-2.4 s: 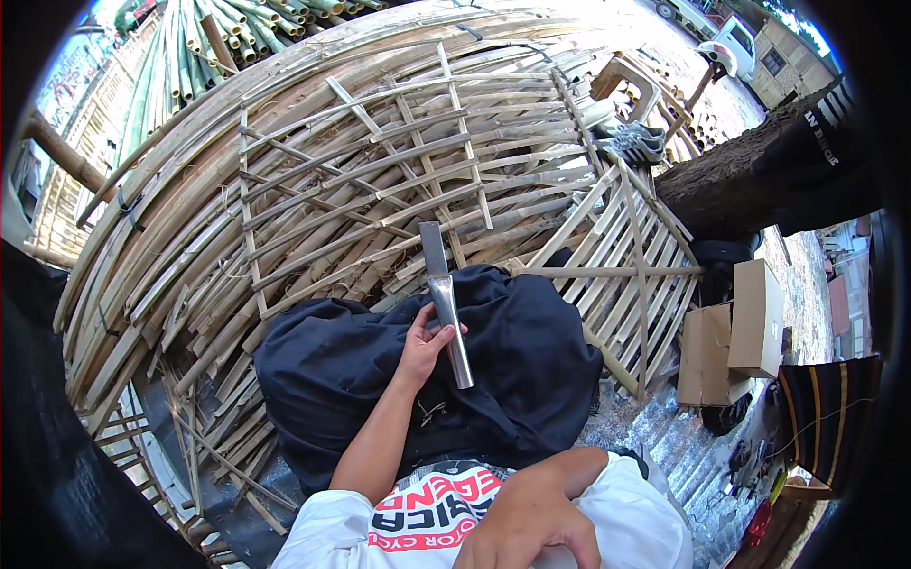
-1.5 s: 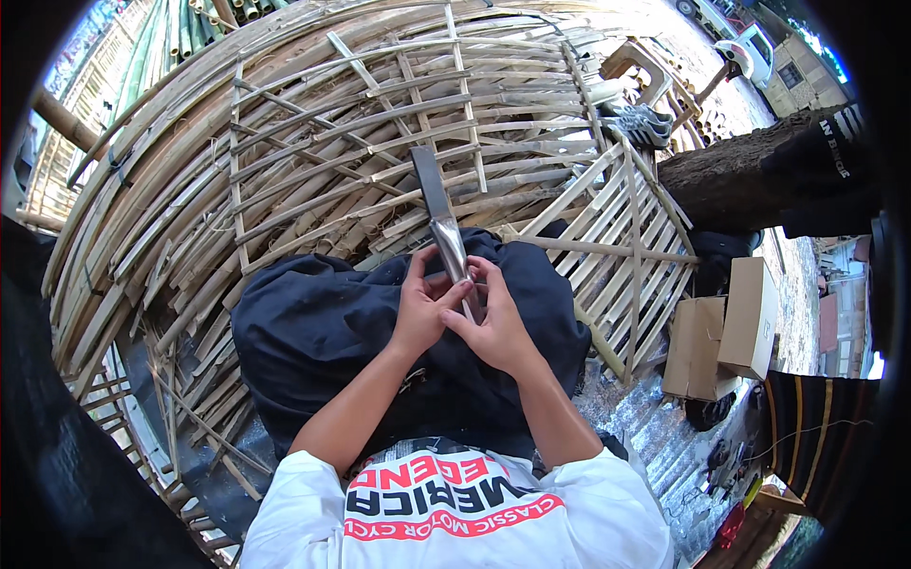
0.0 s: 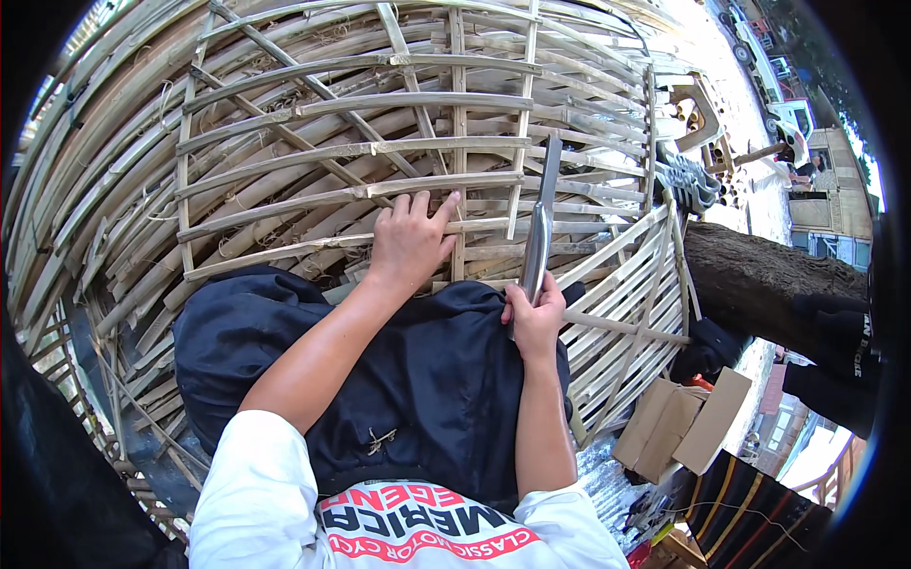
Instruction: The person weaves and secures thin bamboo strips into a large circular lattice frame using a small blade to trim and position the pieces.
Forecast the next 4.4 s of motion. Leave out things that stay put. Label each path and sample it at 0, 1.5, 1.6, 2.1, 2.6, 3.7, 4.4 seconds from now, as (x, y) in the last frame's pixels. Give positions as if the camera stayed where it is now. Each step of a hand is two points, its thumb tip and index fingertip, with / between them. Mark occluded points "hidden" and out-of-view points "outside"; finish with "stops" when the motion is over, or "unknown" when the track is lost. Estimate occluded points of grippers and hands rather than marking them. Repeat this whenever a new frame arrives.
steel knife with tubular metal handle: (541, 220) (517, 169) (523, 168) (512, 167) (511, 168) (505, 166) (494, 159)
right hand: (507, 282)/(517, 277) (490, 241)/(516, 216) (491, 239)/(514, 215) (489, 237)/(513, 211) (491, 237)/(511, 213) (488, 234)/(508, 216) (481, 222)/(506, 214)

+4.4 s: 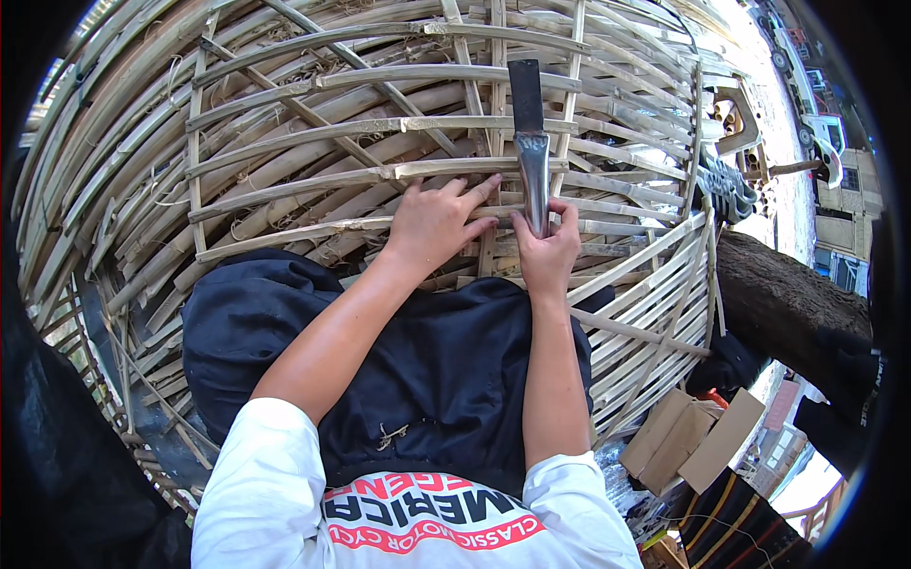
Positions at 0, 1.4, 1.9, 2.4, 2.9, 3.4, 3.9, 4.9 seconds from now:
steel knife with tubular metal handle: (532, 148) (541, 274) (539, 282) (539, 280) (541, 280) (545, 281) (548, 273) (562, 276)
right hand: (514, 215)/(541, 208) (559, 338)/(567, 305) (559, 345)/(569, 313) (556, 344)/(566, 310) (557, 346)/(567, 312) (556, 346)/(568, 315) (560, 343)/(573, 312) (577, 329)/(578, 320)

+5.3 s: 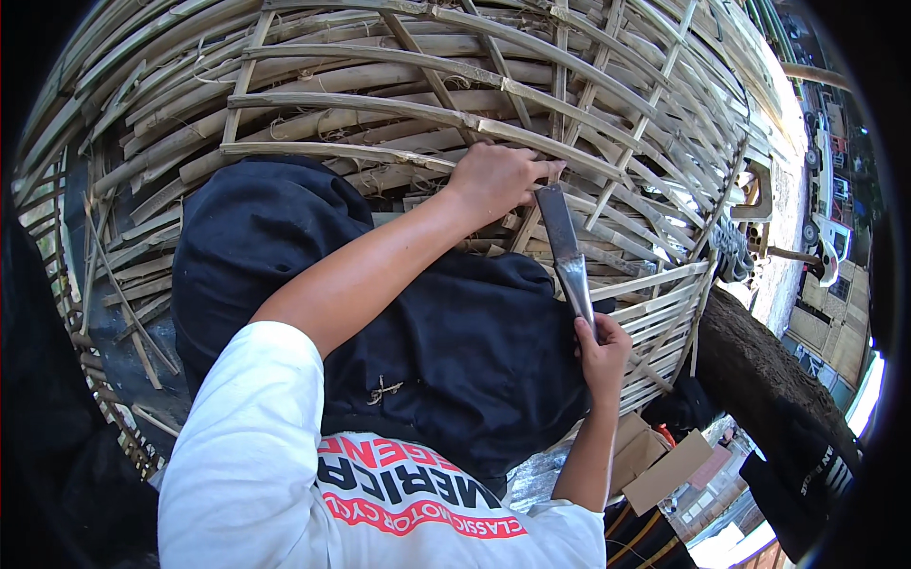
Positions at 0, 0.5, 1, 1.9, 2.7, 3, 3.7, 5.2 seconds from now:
left hand: (536, 202)/(556, 167) (541, 206)/(558, 167) (545, 205)/(560, 166) (545, 207)/(558, 168) (542, 206)/(554, 167) (545, 204)/(557, 165) (545, 206)/(557, 166) (526, 200)/(534, 171)
right hand: (580, 319)/(582, 318) (583, 313)/(581, 315) (590, 311)/(587, 314) (577, 314)/(576, 315) (569, 309)/(570, 312) (570, 310)/(571, 312) (573, 309)/(576, 312) (545, 324)/(540, 317)

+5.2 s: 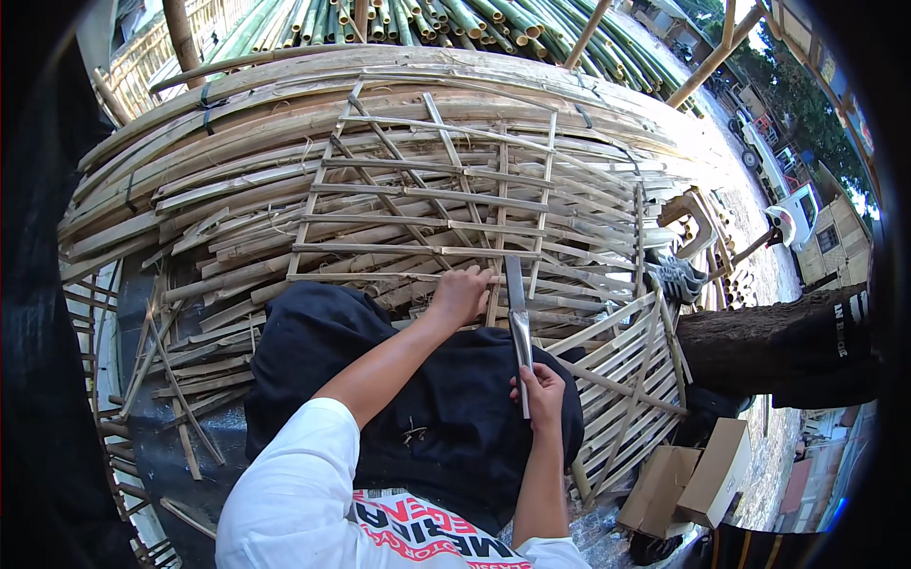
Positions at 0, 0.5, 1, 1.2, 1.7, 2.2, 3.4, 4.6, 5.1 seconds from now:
steel knife with tubular metal handle: (520, 327) (432, 350) (425, 353) (419, 349) (425, 350) (434, 366) (418, 357) stops
left hand: (486, 298)/(485, 278) (446, 384)/(443, 380) (437, 388)/(436, 386) (433, 381)/(431, 379) (438, 383)/(434, 378) (446, 404)/(444, 399) (432, 392)/(427, 388) (422, 387)/(418, 381) (421, 386)/(416, 379)
right hand: (521, 367)/(519, 368) (433, 426)/(446, 405) (522, 524)/(542, 519) (514, 533)/(539, 530) (465, 546)/(487, 532) (482, 500)/(491, 484) (546, 505)/(567, 503) (566, 491)/(581, 497) (561, 491)/(580, 498)

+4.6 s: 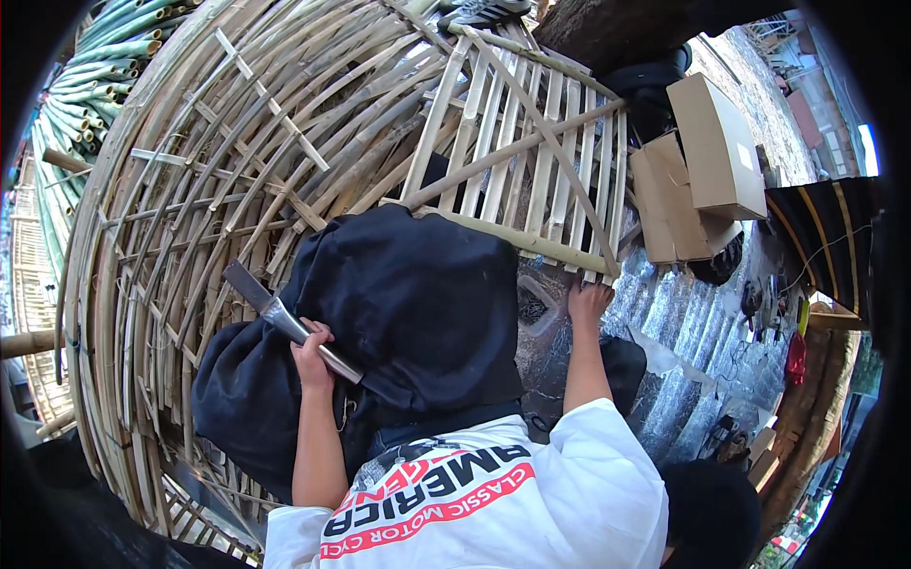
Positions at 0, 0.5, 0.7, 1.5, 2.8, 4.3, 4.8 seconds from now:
slatted bamboo panel with X brace: (539, 134) (547, 137) (550, 135) (548, 135) (560, 135) (537, 132) (539, 134)
right hand: (578, 274)/(598, 268) (573, 277)/(599, 268) (580, 282)/(602, 272) (579, 268)/(598, 257) (594, 265)/(611, 254) (575, 279)/(603, 257) (574, 290)/(607, 280)

